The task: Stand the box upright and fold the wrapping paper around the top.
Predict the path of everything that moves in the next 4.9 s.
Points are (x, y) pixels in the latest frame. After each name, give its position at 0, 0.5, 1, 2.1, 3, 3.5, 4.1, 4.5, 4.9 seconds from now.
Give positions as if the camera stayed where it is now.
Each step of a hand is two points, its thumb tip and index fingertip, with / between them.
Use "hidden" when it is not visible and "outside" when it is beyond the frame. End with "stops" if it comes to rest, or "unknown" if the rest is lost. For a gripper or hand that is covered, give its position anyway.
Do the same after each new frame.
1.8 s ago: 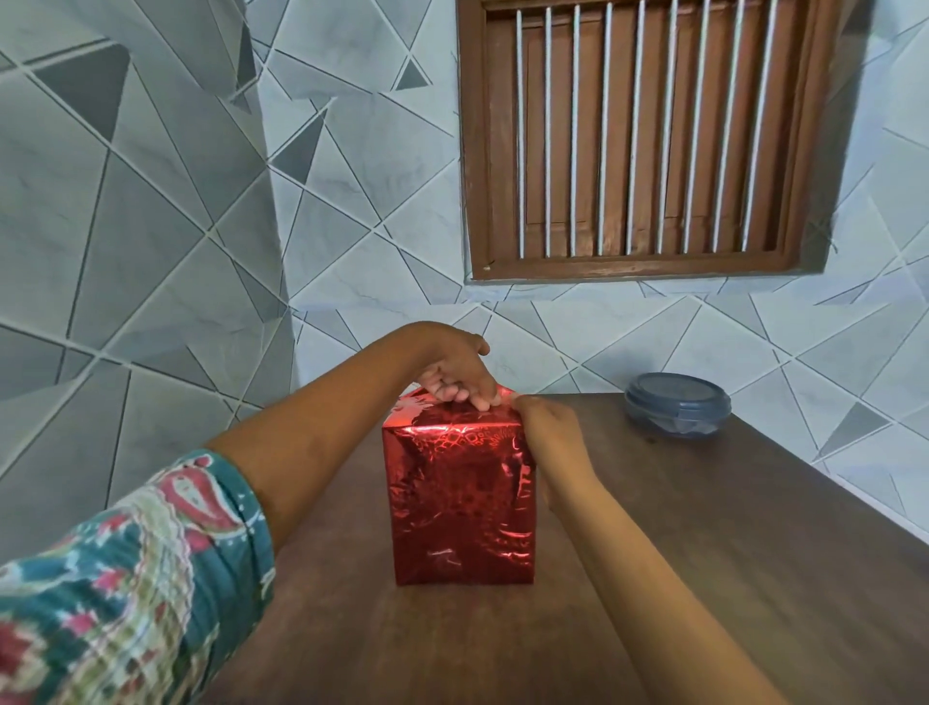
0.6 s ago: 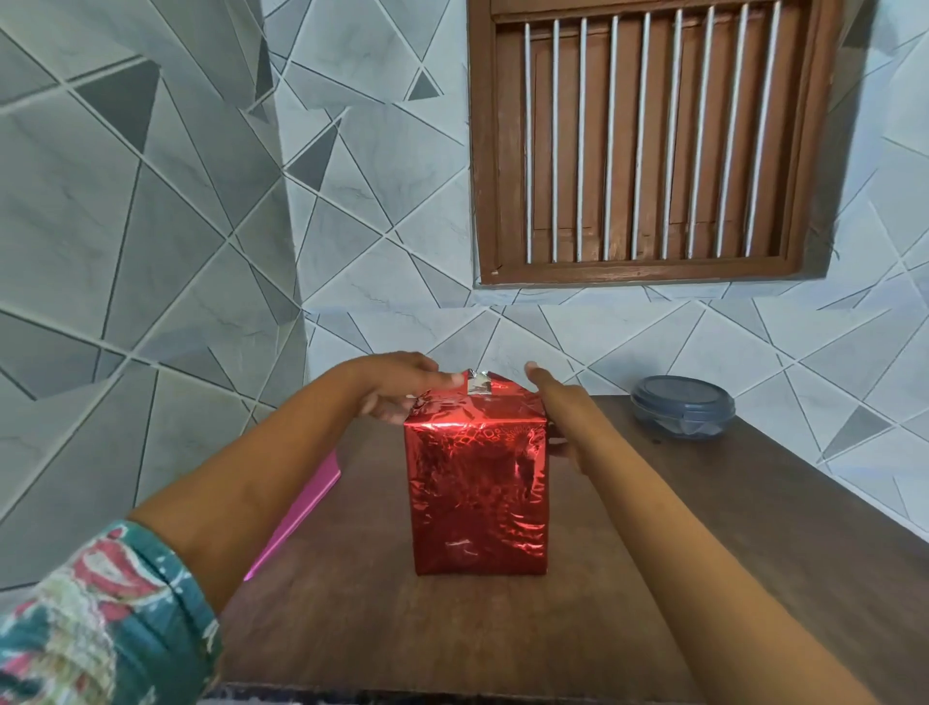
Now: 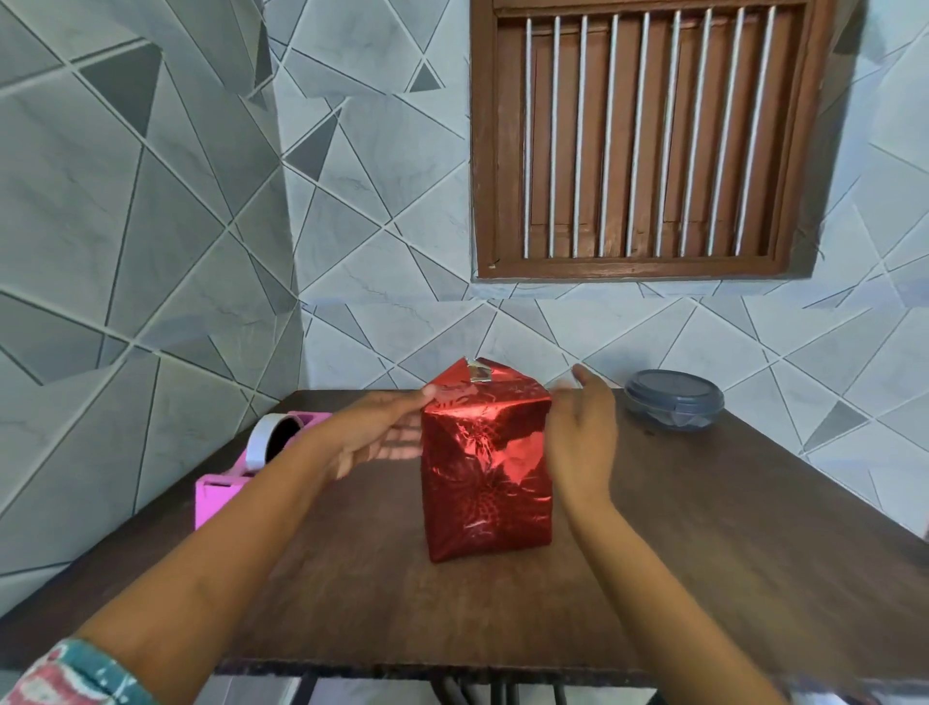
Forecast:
left hand: (448, 391)/(449, 406) (431, 431)/(450, 436) (449, 427)/(454, 371) (427, 359)/(435, 352) (452, 392)/(448, 390) (446, 384)/(446, 389) stops
right hand: (565, 379)/(574, 365) (442, 441)/(486, 397) (524, 408)/(501, 392) (539, 349)/(527, 350) (505, 387)/(510, 395) (500, 381)/(505, 391) (473, 372)/(503, 398) (510, 340)/(507, 342) (498, 381)/(510, 394)

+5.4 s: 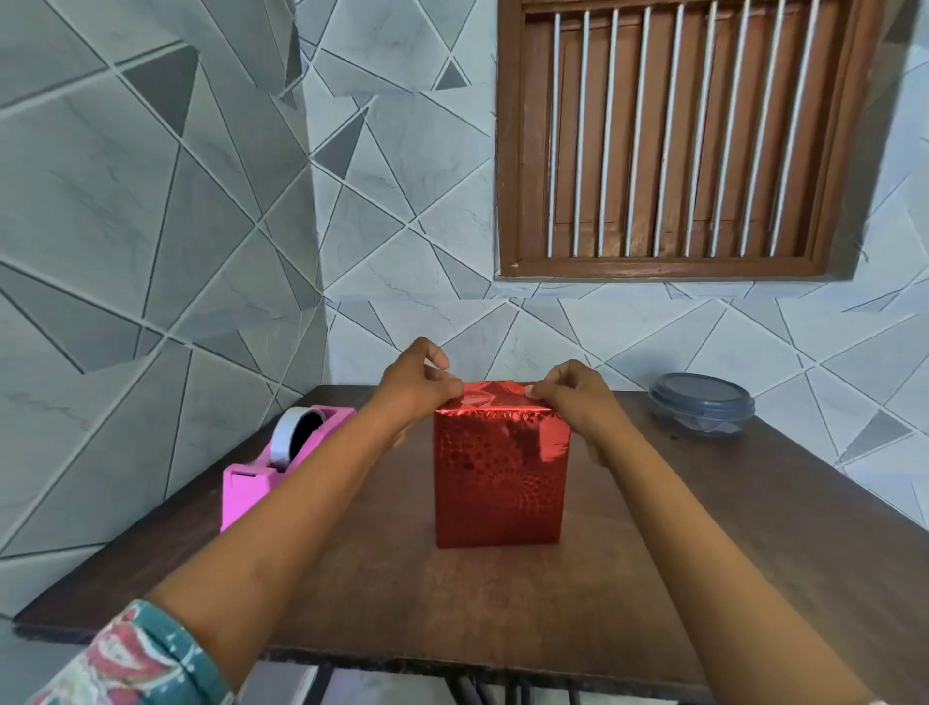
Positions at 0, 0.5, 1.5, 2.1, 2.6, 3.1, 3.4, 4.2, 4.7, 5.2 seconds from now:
left hand: (457, 389)/(449, 371) (468, 383)/(494, 387) (485, 420)/(494, 381) (248, 448)/(229, 471) (263, 470)/(253, 483) (232, 486)/(242, 480) (236, 498)/(233, 507) (475, 365)/(465, 323) (478, 387)/(482, 334) (476, 382)/(448, 386)
right hand: (524, 387)/(544, 387) (527, 385)/(544, 383) (471, 426)/(477, 377) (474, 428)/(480, 375) (475, 431)/(483, 380) (475, 434)/(482, 381) (476, 434)/(483, 379) (476, 434)/(482, 380) (473, 427)/(479, 375) (471, 427)/(483, 378)

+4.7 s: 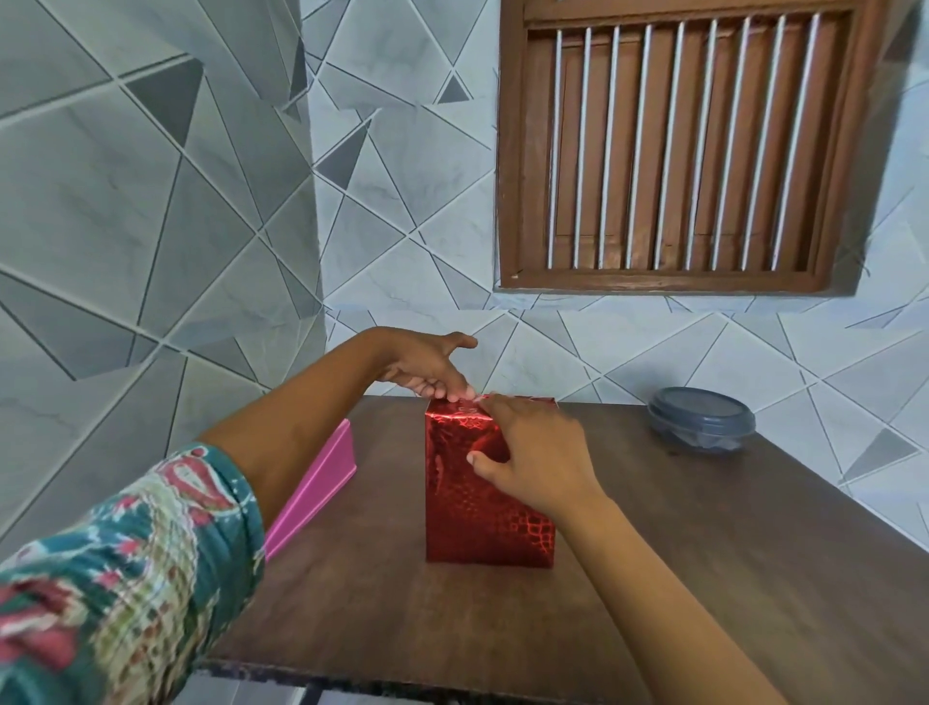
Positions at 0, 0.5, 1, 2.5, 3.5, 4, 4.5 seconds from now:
left hand: (470, 399)/(477, 345) (468, 395)/(442, 398) (484, 395)/(459, 378) (466, 418)/(469, 390) (251, 473)/(235, 488) (225, 451)/(228, 454) (195, 523)/(192, 532)
right hand: (464, 441)/(471, 388) (461, 441)/(475, 391) (462, 438)/(495, 352) (514, 440)/(509, 392) (517, 435)/(517, 403) stops

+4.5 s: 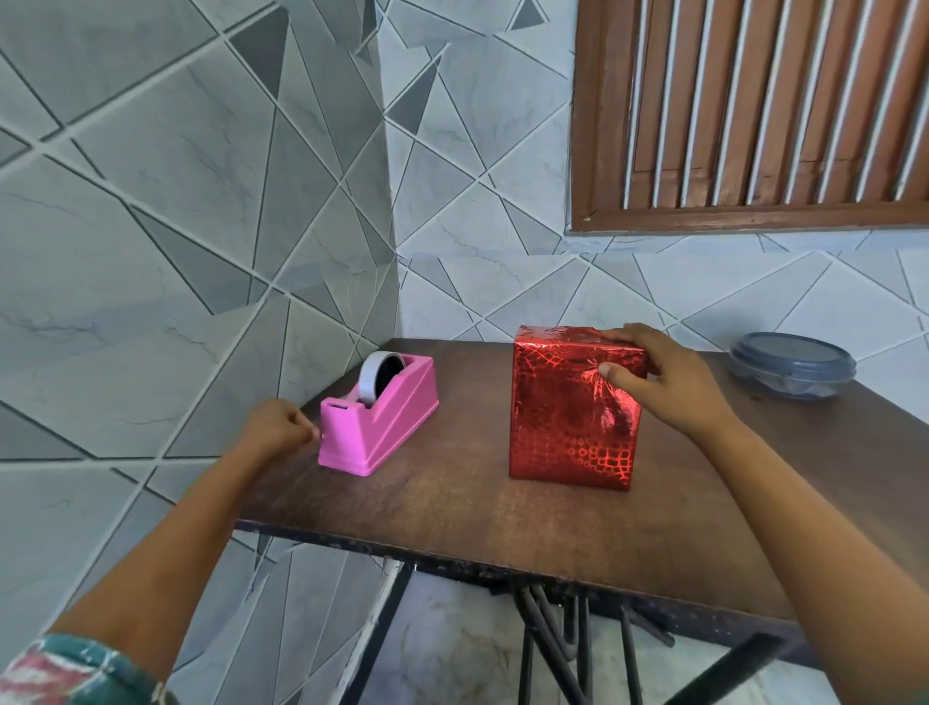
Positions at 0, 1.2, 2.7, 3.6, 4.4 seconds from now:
left hand: (313, 436)/(313, 443) (597, 332)/(584, 301) (588, 333)/(559, 322) (553, 301)/(545, 305) (610, 321)/(563, 326)

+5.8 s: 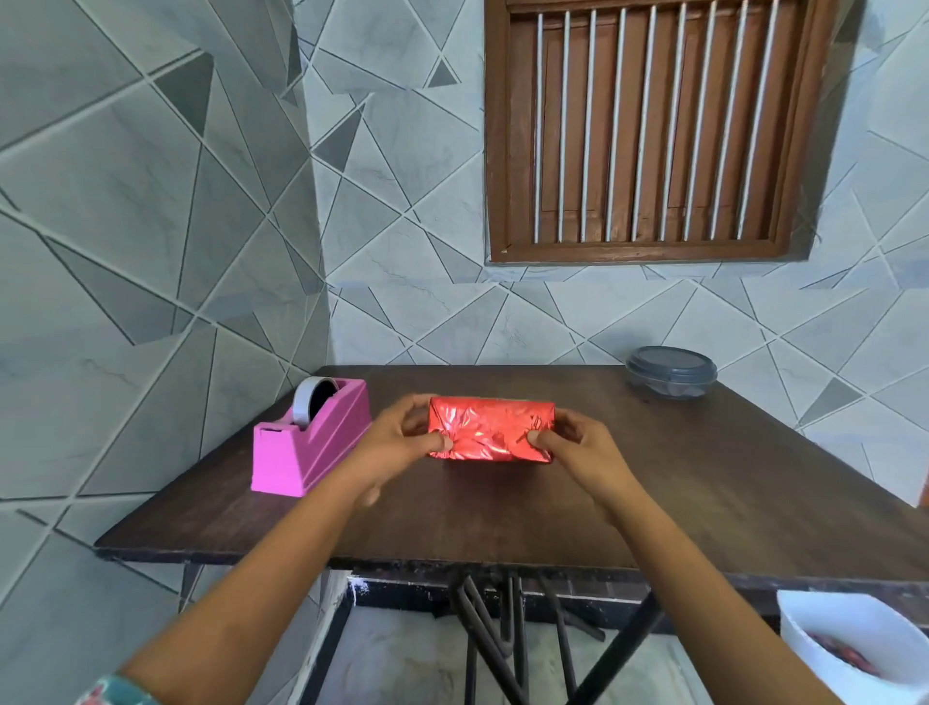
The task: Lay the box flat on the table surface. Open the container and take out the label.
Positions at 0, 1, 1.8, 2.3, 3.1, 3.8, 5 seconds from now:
round translucent plastic container: (671, 381) (671, 381) (671, 381) (671, 381) (674, 383) (655, 428) (647, 484)
round grey plastic lid: (672, 362) (672, 362) (672, 362) (672, 362) (675, 359) (658, 396) (647, 450)
left hand: (451, 445)/(447, 405) (449, 468)/(442, 424) (278, 441)/(284, 422) (503, 374)/(507, 358) (664, 354)/(644, 351) (643, 396)/(623, 379) (658, 496)/(669, 462)
right hand: (531, 441)/(530, 420) (520, 470)/(533, 427) (371, 430)/(378, 396) (566, 393)/(571, 370) (707, 365)/(728, 370) (696, 413)/(696, 423) (631, 512)/(711, 454)

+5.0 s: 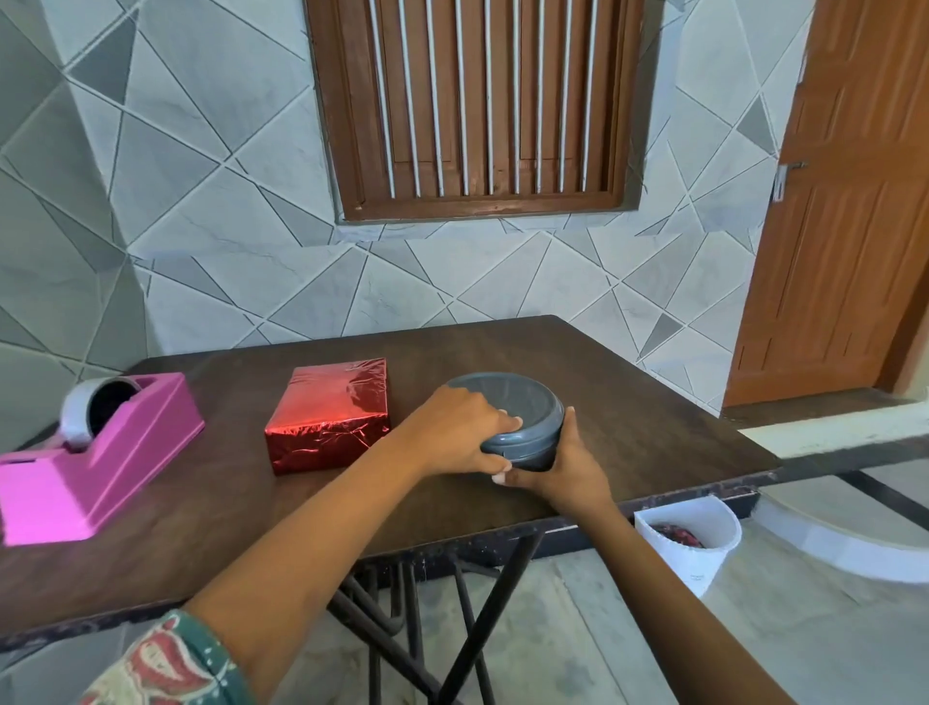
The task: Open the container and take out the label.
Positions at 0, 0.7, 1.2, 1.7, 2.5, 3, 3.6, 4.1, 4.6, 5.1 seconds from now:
round translucent plastic container: (508, 439) (511, 442) (496, 432) (503, 430) (517, 424) stops
round grey plastic lid: (501, 407) (502, 408) (493, 401) (500, 399) (509, 341) (463, 348) (467, 361) stops
left hand: (513, 452)/(524, 414) (515, 454)/(510, 419) (497, 443)/(516, 402) (524, 447)/(536, 401) (508, 330)/(514, 303) (422, 341)/(414, 336) (468, 354)/(480, 354) (509, 425)/(499, 422) (511, 425)/(499, 422) (512, 419)/(521, 407)
right hand: (491, 472)/(562, 400) (501, 469)/(572, 396) (493, 475)/(572, 399) (497, 459)/(573, 393) (514, 468)/(586, 390) (531, 440)/(572, 384) (533, 437)/(571, 386) (543, 396)/(548, 367) (537, 396)/(539, 364) (545, 402)/(546, 367)

